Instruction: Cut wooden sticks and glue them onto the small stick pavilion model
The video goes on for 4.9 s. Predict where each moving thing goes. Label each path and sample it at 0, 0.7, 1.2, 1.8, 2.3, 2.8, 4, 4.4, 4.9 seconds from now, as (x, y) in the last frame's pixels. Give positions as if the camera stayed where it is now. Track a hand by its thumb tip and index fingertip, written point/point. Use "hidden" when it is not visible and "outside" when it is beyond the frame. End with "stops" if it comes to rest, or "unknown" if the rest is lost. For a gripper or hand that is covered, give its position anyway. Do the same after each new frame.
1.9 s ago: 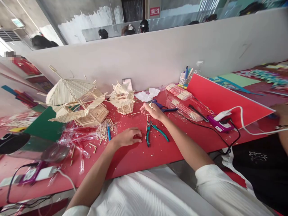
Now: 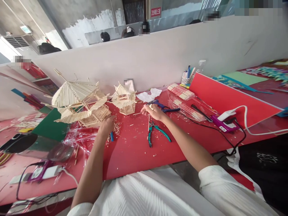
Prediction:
bunch of short wooden sticks: (151, 107) (151, 107) (151, 107) (147, 111) (140, 120) (138, 119) stops
left hand: (114, 120)/(117, 118) (143, 136)/(145, 132) (147, 139)/(147, 137) (138, 130)/(138, 130) (136, 122)/(138, 118) (138, 119)/(139, 116) (138, 119)/(140, 118) (138, 121)/(139, 115) (137, 119)/(139, 113)
right hand: (144, 105)/(142, 114) (144, 106)/(142, 114) (144, 105)/(140, 114) (140, 112)/(140, 116) (137, 124)/(139, 125) (137, 124)/(135, 117) stops

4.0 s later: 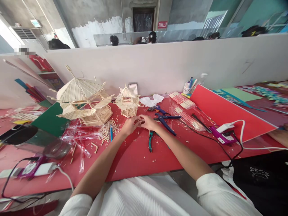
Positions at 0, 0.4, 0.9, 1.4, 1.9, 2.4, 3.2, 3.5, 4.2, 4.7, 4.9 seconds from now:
single wooden stick: hidden hidden hidden hidden hidden hidden (131, 121) (130, 118) (128, 114) stops
left hand: (139, 122)/(141, 121) (139, 124)/(141, 118) (139, 122)/(141, 116) (140, 123)/(140, 118) (137, 120)/(134, 119) (137, 123)/(134, 123) (132, 121)/(128, 121) (130, 119)/(127, 118) (129, 115)/(128, 113) stops
right hand: (138, 126)/(136, 120) (138, 127)/(137, 121) (138, 125)/(137, 119) (139, 125)/(137, 120) (139, 125)/(138, 121) (141, 125)/(139, 121) (137, 126)/(138, 123) (137, 123)/(136, 120) (133, 119)/(128, 112) stops

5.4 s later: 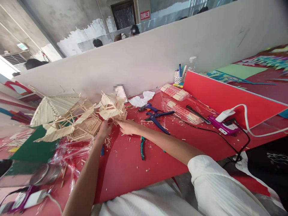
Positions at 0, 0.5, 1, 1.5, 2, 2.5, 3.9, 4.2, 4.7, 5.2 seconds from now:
dark blue cutting pliers: (155, 118) (155, 118) (155, 118) (155, 118) (155, 118) (155, 118) (145, 113) (133, 121) (129, 123) (128, 125)
single wooden stick: (113, 122) (113, 122) (115, 123) (115, 122) (115, 124) (114, 128) (119, 127) stops
right hand: (121, 128)/(113, 117) (120, 129)/(113, 118) (120, 129)/(115, 120) (121, 130)/(116, 119) (121, 130)/(115, 120) (121, 134)/(112, 123) (145, 118)/(145, 113) (134, 123)/(136, 122) (131, 126)/(133, 127) (131, 127)/(133, 128)

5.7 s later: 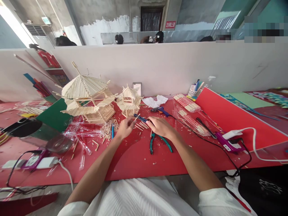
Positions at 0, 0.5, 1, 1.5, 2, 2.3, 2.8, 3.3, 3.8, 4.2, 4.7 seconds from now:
dark blue cutting pliers: (143, 119) (143, 119) (142, 120) (128, 122) (118, 122) (120, 123) (158, 119) stops
single wooden stick: (136, 118) (136, 117) (135, 119) (122, 123) hidden hidden hidden (127, 118) (129, 116) stops
left hand: (136, 121)/(137, 120) (136, 121)/(137, 120) (134, 122)/(134, 116) (123, 125)/(128, 120) (115, 125)/(119, 121) (112, 124)/(116, 120) (114, 122)/(115, 119) (128, 118)/(129, 118) (134, 117)/(132, 118) (130, 114)/(128, 114) (128, 114)/(125, 112)
right hand: (147, 121)/(148, 124) (147, 121)/(147, 123) (146, 122)/(148, 124) (131, 123)/(138, 128) (120, 122)/(129, 126) (122, 122)/(130, 125) (155, 121)/(161, 118) (157, 121)/(163, 118) (139, 124)/(137, 118) (133, 124)/(129, 115) (132, 124)/(129, 114)

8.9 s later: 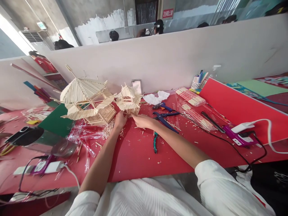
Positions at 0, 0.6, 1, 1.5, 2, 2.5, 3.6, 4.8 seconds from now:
dark blue cutting pliers: (162, 118) (162, 118) (162, 118) (162, 118) (162, 118) (164, 112) (138, 124) (120, 126)
single wooden stick: (129, 115) (128, 118) (130, 117) (134, 119) (133, 120) (134, 121) (135, 121) (123, 122)
left hand: (129, 115)/(128, 113) (128, 119)/(127, 119) (129, 117)/(129, 117) (134, 119)/(134, 121) (136, 121)/(135, 122) (137, 122)/(136, 121) (139, 122)/(136, 121) (125, 123)/(123, 123)
right hand: (137, 123)/(131, 112) (137, 128)/(130, 116) (136, 129)/(130, 115) (137, 121)/(137, 123) (150, 122)/(154, 110) (162, 114)/(164, 110) (145, 123)/(146, 125) (131, 125)/(135, 127)

